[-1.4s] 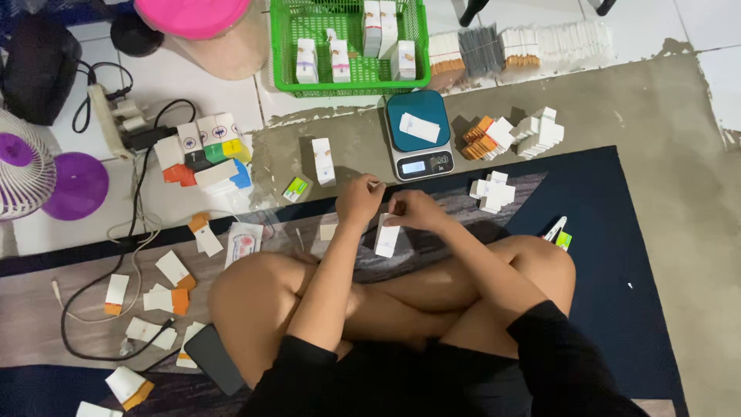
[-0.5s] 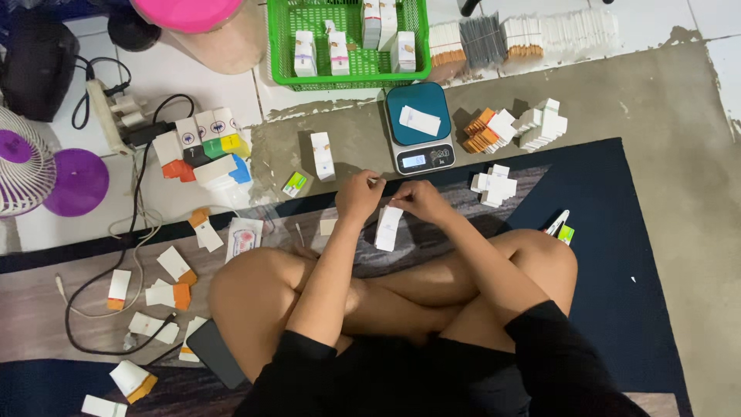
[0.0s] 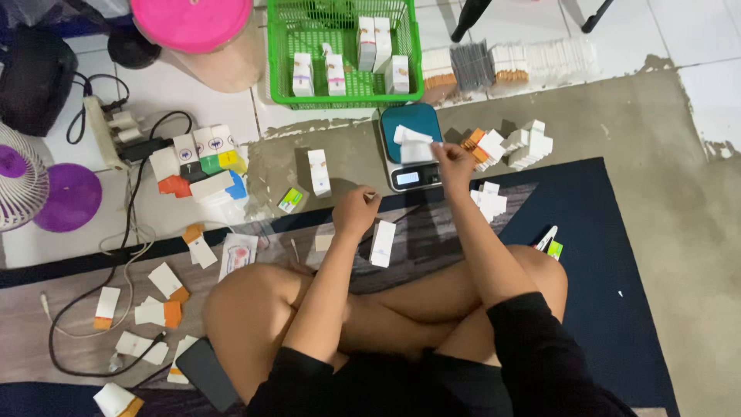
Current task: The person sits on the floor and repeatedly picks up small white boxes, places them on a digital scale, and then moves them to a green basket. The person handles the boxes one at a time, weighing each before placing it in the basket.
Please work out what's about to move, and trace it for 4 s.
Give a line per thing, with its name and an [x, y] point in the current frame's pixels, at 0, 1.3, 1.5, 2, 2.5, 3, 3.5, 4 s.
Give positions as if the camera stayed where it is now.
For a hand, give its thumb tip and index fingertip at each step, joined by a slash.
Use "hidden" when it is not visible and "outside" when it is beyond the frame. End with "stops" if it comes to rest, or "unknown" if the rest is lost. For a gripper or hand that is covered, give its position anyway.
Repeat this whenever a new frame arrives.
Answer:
small stack of white cards: [409, 136] [407, 138] [408, 139] [381, 196] [378, 210] [377, 210] [380, 205] [391, 203]
left hand: [379, 198]/[373, 194] [377, 192]/[371, 186] [376, 192]/[370, 185] [380, 202]/[372, 178] [363, 216]/[361, 209] [369, 217]/[367, 212] [371, 209]/[370, 209] [389, 205]/[385, 207]
right hand: [432, 143]/[433, 149] [399, 170]/[404, 118] [402, 172]/[404, 121] [390, 200]/[391, 197] [394, 214]/[392, 207] [390, 212]/[388, 207] [397, 206]/[395, 204] [397, 220]/[416, 177]

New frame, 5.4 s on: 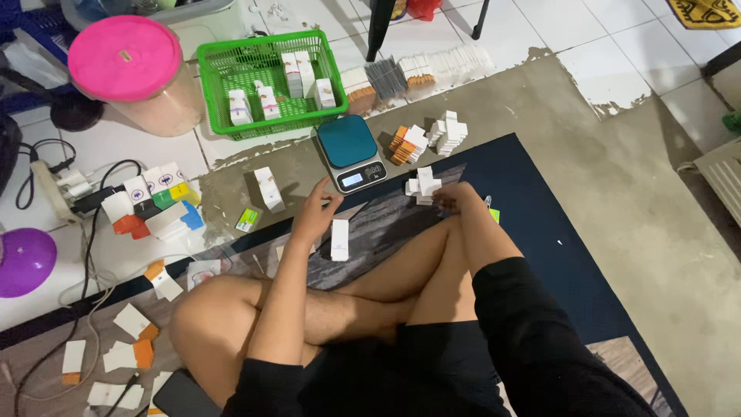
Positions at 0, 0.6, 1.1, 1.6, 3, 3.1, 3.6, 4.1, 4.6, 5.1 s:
flat white card: [339, 239] [339, 239] [334, 241] [335, 241] [345, 140] [349, 127] [339, 136] stops
left hand: [341, 193]/[326, 178] [241, 199]/[233, 187] [242, 410]/[185, 395] [237, 389]/[181, 374] [277, 177]/[266, 163] [279, 174]/[269, 162] [283, 174]/[276, 165] [294, 181]/[290, 172] stops
right hand: [433, 195]/[435, 197] [413, 205]/[410, 201] [337, 227]/[335, 218] [341, 225]/[339, 223] [360, 140]/[368, 139] [365, 131]/[372, 132] [347, 194]/[345, 189] [338, 230]/[334, 221] stops

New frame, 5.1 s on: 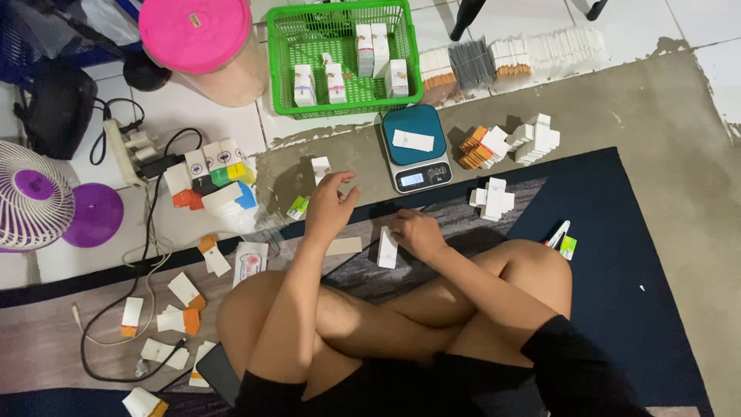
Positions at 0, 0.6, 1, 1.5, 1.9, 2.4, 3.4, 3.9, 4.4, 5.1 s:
flat white card: [388, 246] [387, 246] [394, 189] [411, 141] [410, 141] [410, 141] [410, 141] hidden hidden hidden
flat white card: hidden hidden [386, 245] [386, 245] [386, 245] [387, 244] [399, 181] [407, 141] stops
right hand: [394, 235]/[393, 229] [395, 236]/[397, 230] [412, 187]/[414, 188] [426, 146]/[439, 138] [390, 227]/[398, 221] [387, 234]/[394, 224] [414, 173]/[414, 175] [428, 142]/[443, 135] [388, 236]/[391, 227] [387, 227]/[390, 223]

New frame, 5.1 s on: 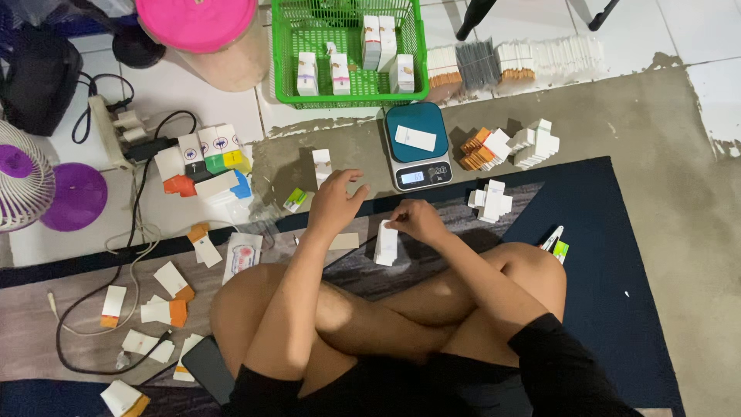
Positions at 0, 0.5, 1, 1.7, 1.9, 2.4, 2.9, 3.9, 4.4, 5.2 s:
flat white card: [388, 240] [386, 236] [394, 236] [418, 137] [414, 139] [414, 139] [414, 139] [414, 139] hidden hidden
flat white card: hidden hidden hidden [382, 242] [382, 242] [381, 241] [387, 243] [389, 239] [423, 139] [413, 138]
flat white card: hidden hidden hidden hidden hidden hidden hidden hidden [395, 155] [363, 176]
left hand: [365, 186]/[359, 174] [364, 187]/[359, 176] [366, 189]/[358, 180] [368, 190]/[361, 181] [368, 188]/[361, 180] [367, 190]/[360, 180] [368, 197]/[360, 187] [369, 198]/[360, 188] [371, 197]/[361, 189] [358, 183]/[349, 176]
right hand: [388, 224]/[391, 220] [391, 221]/[389, 218] [394, 223]/[392, 222] [432, 134]/[436, 139] [428, 140]/[442, 131] [385, 229]/[389, 221] [389, 227]/[390, 221] [399, 222]/[397, 218] [440, 138]/[443, 140] [369, 180]/[366, 159]

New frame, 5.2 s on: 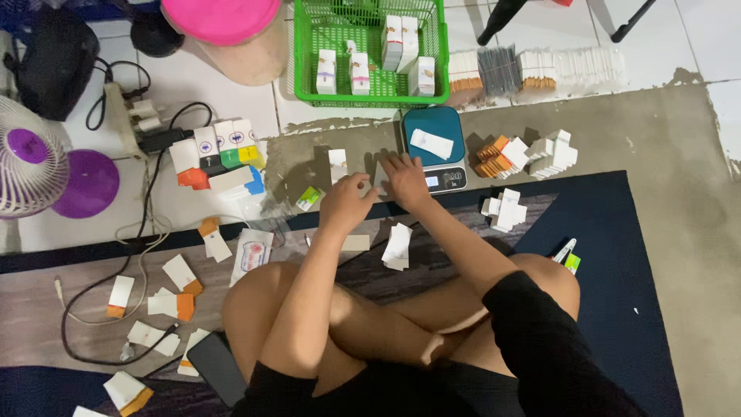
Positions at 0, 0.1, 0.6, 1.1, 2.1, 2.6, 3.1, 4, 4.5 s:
flat white card: [381, 178] [380, 177] [382, 184] [386, 190] [430, 142] [435, 142] [435, 142] [435, 142] hidden
flat white card: [397, 244] [397, 244] [397, 244] [397, 244] [397, 244] [397, 244] [400, 243] [405, 208] [442, 139]
left hand: [377, 185]/[366, 177] [378, 186]/[368, 177] [378, 187]/[369, 178] [378, 193]/[371, 191] [381, 189]/[374, 181] [384, 190]/[377, 181] [384, 195]/[379, 187] [389, 204]/[382, 194] [388, 200]/[380, 191]
right hand: [385, 182]/[382, 160] [383, 187]/[375, 151] [381, 188]/[392, 184] [380, 190]/[387, 190] [440, 139]/[446, 137] [421, 179]/[419, 177] [403, 234]/[410, 227] [414, 200]/[417, 200] [454, 134]/[456, 143]

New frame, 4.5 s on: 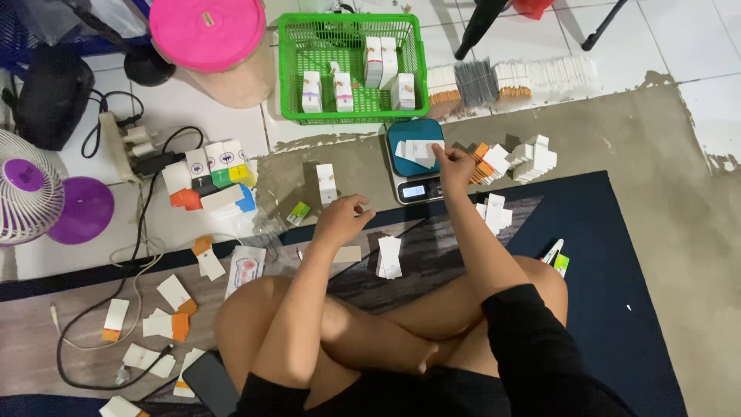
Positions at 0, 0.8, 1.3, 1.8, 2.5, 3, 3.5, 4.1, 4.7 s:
flat white card: [424, 151] [414, 153] [409, 150] [406, 149] [405, 149] [405, 149] [417, 142] [441, 149] [428, 199]
right hand: [436, 145]/[439, 154] [430, 149]/[429, 141] [415, 153]/[414, 145] [412, 155]/[413, 152] [411, 156]/[414, 152] [413, 147]/[414, 149] [422, 139]/[423, 139] [450, 147]/[448, 152] [432, 206]/[431, 206]

